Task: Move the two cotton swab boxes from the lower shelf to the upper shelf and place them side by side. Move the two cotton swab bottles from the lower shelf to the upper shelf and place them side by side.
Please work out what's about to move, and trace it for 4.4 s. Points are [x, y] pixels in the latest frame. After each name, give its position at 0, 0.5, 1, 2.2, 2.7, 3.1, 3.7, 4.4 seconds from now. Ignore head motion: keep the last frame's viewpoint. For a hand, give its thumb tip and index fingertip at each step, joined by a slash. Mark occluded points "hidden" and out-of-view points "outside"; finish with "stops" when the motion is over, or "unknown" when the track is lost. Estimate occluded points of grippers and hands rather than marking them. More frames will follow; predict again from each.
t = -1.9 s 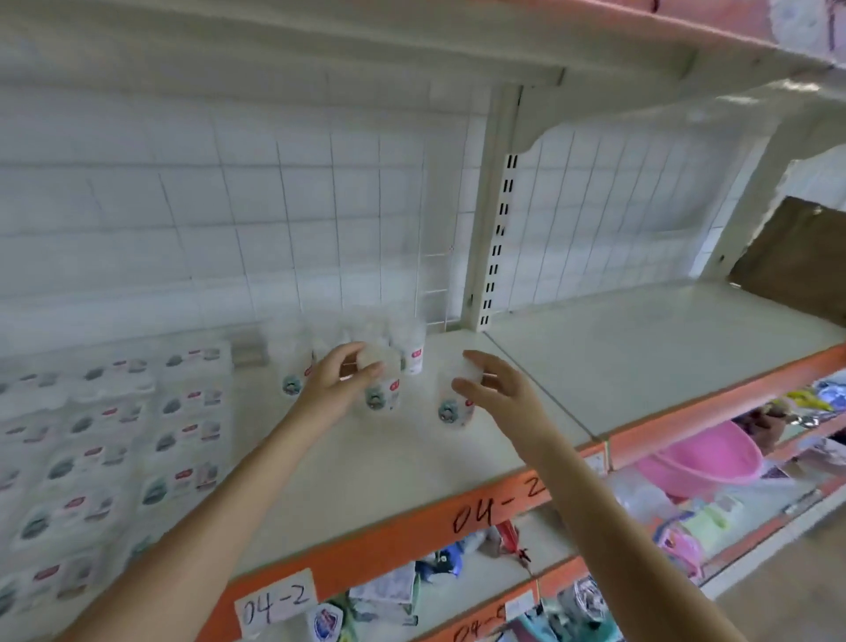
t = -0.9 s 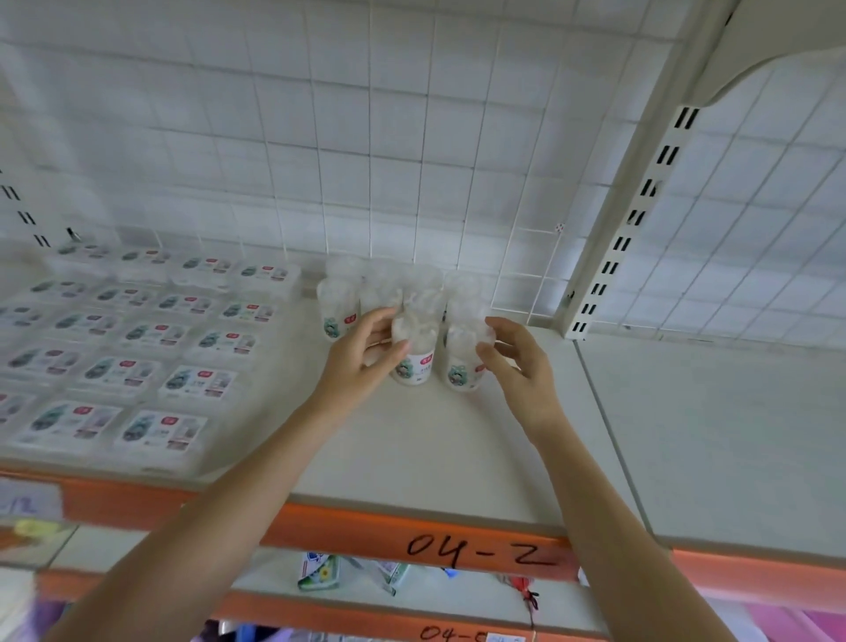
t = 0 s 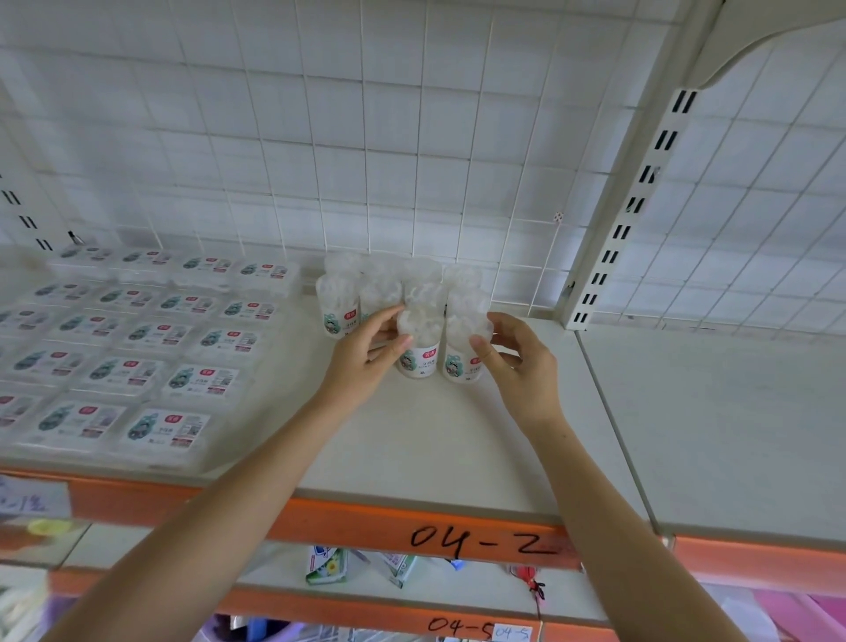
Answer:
round cotton swab bottle: [465, 348] [466, 348] [466, 348] [458, 396] hidden hidden hidden hidden
left hand: [409, 340]/[406, 310] [415, 343]/[406, 315] [418, 348]/[407, 314] [313, 611]/[317, 566] outside unknown
right hand: [477, 338]/[488, 314] [481, 338]/[490, 315] [480, 338]/[490, 315] outside/[393, 586] outside outside outside outside

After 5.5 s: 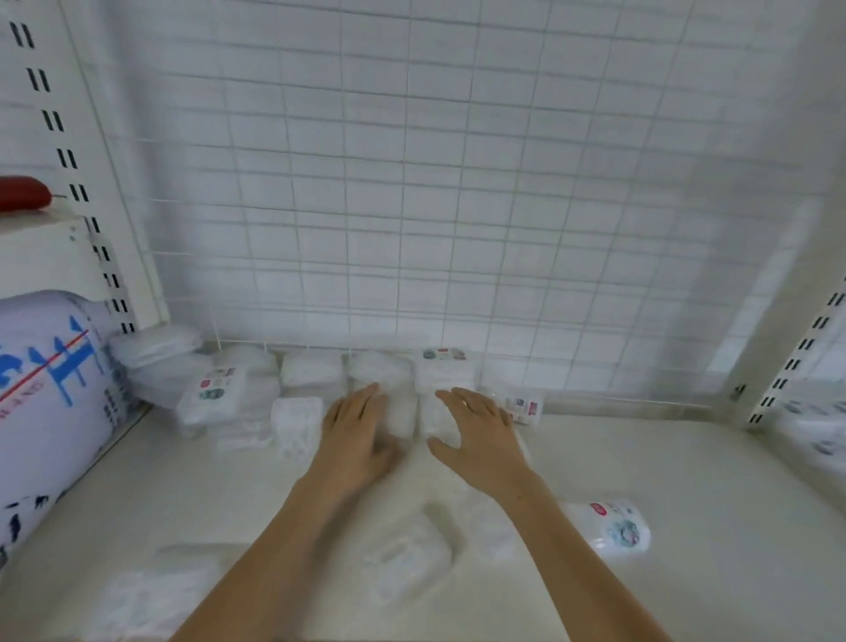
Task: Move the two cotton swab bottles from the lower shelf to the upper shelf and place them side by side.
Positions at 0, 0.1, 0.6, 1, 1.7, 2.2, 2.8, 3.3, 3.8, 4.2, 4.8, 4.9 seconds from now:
clear labeled cotton swab box: [395, 416] [395, 416] [390, 431] [387, 421] [315, 488] [308, 484] [370, 476] outside outside outside outside outside
clear labeled cotton swab box: [439, 417] [439, 417] [448, 428] [452, 412] [388, 477] [383, 477] [465, 484] outside hidden outside outside outside
left hand: [397, 448]/[382, 398] [390, 454]/[381, 408] [390, 454]/[390, 417] [381, 425]/[382, 405] [309, 519]/[321, 456] [309, 521]/[323, 456] [365, 518]/[377, 425] outside outside outside outside outside
right hand: [429, 436]/[437, 386] [427, 440]/[436, 388] [454, 465]/[459, 431] [451, 416]/[454, 388] [385, 456]/[377, 447] [379, 505]/[385, 440] [451, 511]/[481, 425] outside outside outside outside outside

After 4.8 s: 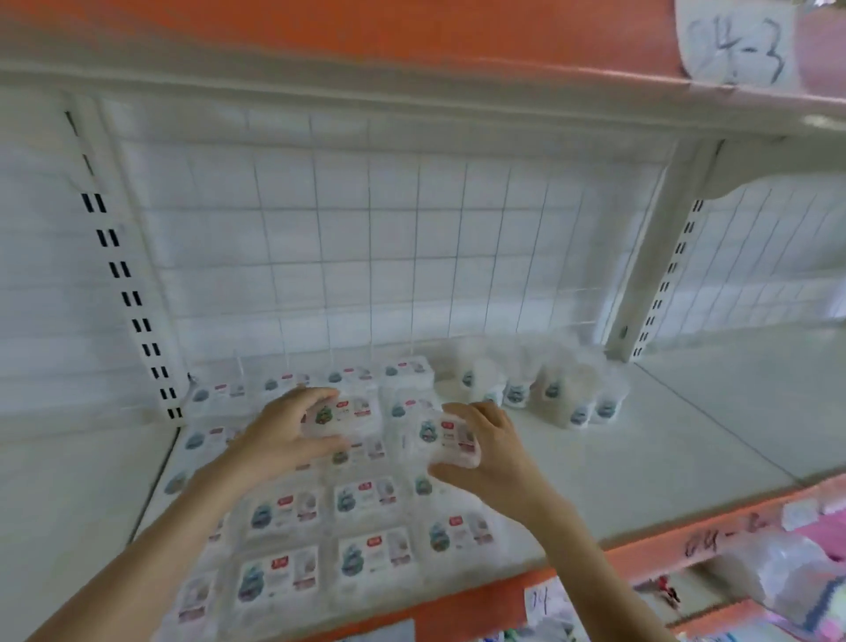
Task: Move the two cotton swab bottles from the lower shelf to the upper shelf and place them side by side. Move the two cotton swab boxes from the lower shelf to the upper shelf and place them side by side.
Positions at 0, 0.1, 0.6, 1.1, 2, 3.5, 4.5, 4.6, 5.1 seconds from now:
clear labeled cotton swab box: [341, 414] [348, 409] [352, 406] stops
clear labeled cotton swab box: [443, 438] [436, 413] [414, 399] [414, 398] stops
left hand: [353, 438]/[344, 385] [362, 428]/[347, 381] [367, 421]/[330, 374] [353, 416]/[327, 386] [353, 417]/[329, 394] outside unknown
right hand: [426, 465]/[439, 401] [425, 437]/[433, 381] [408, 417]/[412, 375] [414, 409]/[420, 381] [415, 408]/[427, 381] outside unknown

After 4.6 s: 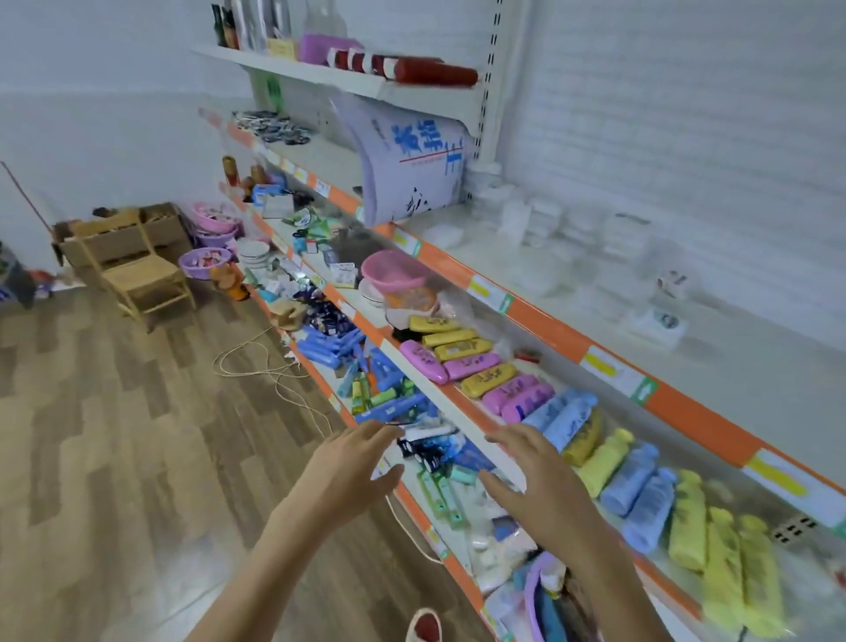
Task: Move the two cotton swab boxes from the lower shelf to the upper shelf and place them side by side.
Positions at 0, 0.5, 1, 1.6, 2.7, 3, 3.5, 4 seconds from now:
clear labeled cotton swab box: [514, 220] [514, 220] [507, 223] [498, 227] [493, 231] [503, 217] [586, 238] [720, 491]
clear labeled cotton swab box: hidden hidden [536, 215] [532, 222] [525, 243] [536, 220] [615, 258] [752, 607]
left hand: [406, 462]/[410, 423] [459, 260]/[463, 248] [515, 231]/[531, 208] [493, 241]/[496, 227] [487, 239]/[503, 223] [492, 234]/[506, 203] [567, 257]/[603, 224] [681, 505]/[771, 490]
right hand: [481, 465]/[481, 428] [512, 275]/[516, 261] [543, 229]/[552, 218] [530, 235]/[543, 221] [516, 256]/[532, 235] [531, 236]/[550, 207] [595, 282]/[651, 253] [693, 602]/outside

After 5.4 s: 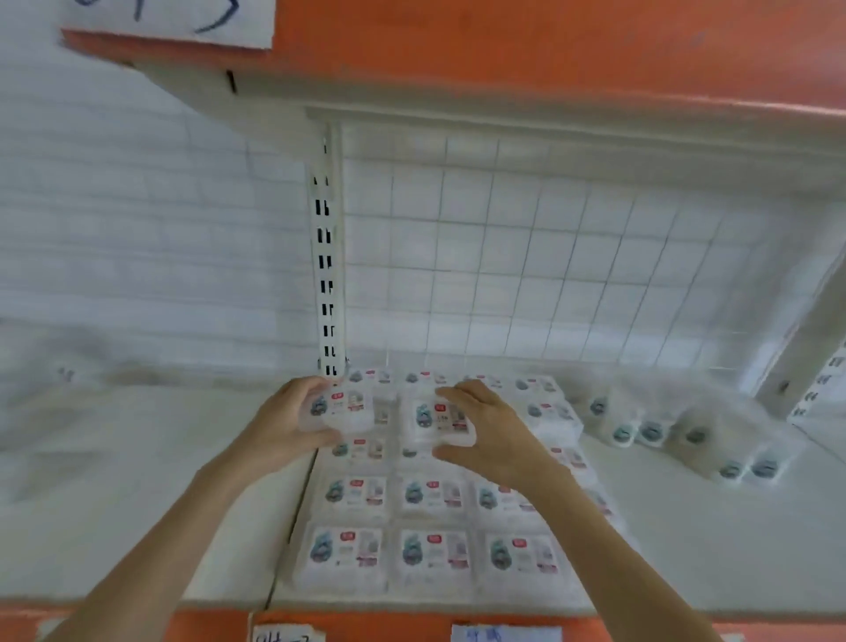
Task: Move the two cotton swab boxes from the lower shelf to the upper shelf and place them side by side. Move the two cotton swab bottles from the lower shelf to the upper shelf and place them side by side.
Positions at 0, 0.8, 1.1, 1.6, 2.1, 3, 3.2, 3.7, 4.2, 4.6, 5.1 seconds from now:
clear labeled cotton swab box: [337, 406] [363, 406] stops
clear labeled cotton swab box: [438, 418] [423, 409] stops
left hand: [343, 435]/[332, 380] [369, 422]/[357, 374] [370, 428]/[351, 383] [367, 426]/[345, 379] [378, 449]/[378, 417] unknown
right hand: [429, 446]/[434, 386] [428, 416]/[428, 388] [430, 417]/[428, 395] [423, 418]/[429, 393] [455, 468]/[454, 434] unknown

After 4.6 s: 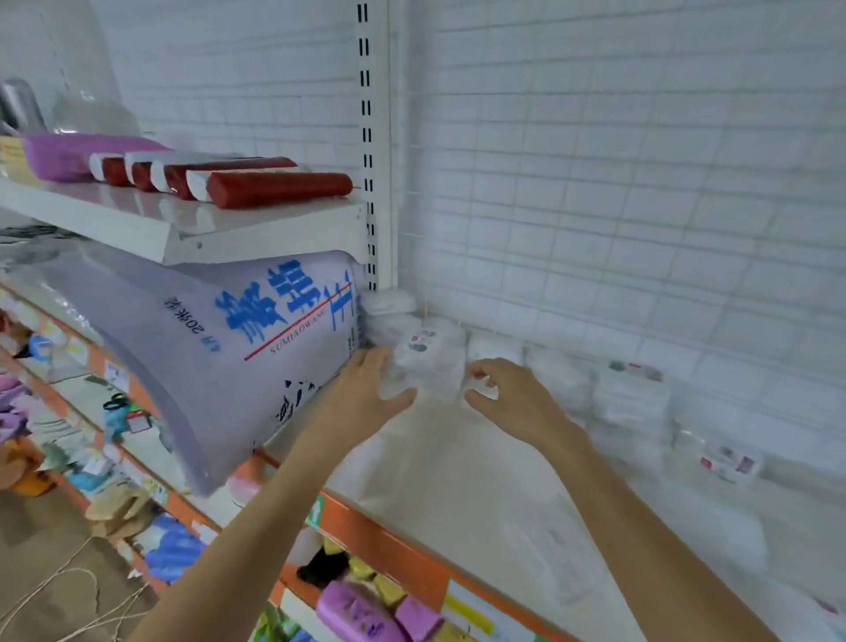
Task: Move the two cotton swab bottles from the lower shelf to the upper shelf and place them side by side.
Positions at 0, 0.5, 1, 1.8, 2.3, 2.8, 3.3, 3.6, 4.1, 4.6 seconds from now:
clear labeled cotton swab box: [418, 349] [419, 343] [431, 404] [432, 431] [573, 496] hidden hidden hidden hidden hidden
clear labeled cotton swab box: [447, 367] [444, 355] [485, 440] [493, 454] [705, 597] hidden hidden hidden hidden hidden
left hand: [413, 389]/[391, 357] [432, 363]/[405, 334] [417, 430]/[440, 381] [431, 455]/[445, 406] [561, 529]/[592, 453] unknown
right hand: [464, 389]/[465, 367] [423, 374]/[445, 330] [504, 415]/[494, 425] [488, 477]/[504, 424] [677, 627]/[731, 549] unknown

